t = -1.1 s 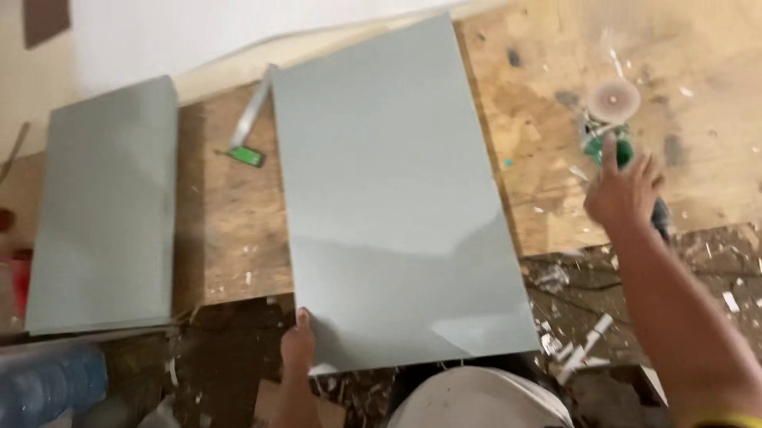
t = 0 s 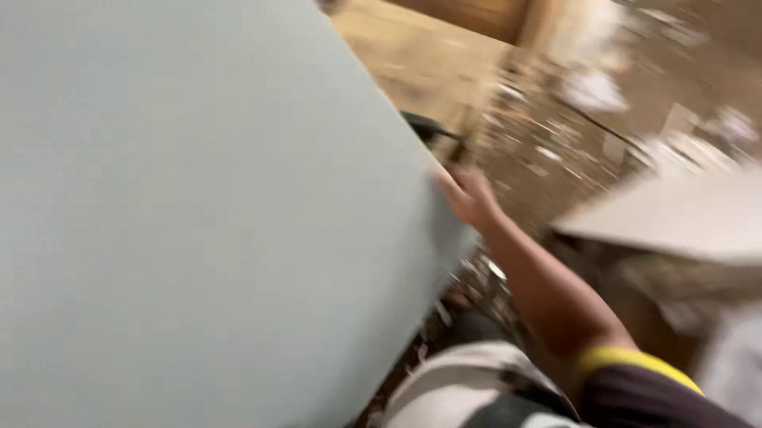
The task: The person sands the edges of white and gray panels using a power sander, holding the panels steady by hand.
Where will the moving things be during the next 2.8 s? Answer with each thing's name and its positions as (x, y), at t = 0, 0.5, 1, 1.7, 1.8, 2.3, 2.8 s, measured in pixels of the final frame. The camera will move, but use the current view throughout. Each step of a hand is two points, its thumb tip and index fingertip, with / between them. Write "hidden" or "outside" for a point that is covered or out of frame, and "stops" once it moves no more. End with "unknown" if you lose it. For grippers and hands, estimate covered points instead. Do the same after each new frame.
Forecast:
large gray panel: (202, 208) (384, 149) (538, 157) (645, 153) (647, 150) (738, 140) outside
right hand: (438, 167)/(447, 183) (659, 61)/(616, 97) (725, 93)/(683, 117) (678, 127)/(683, 135) (685, 132)/(694, 138) outside outside

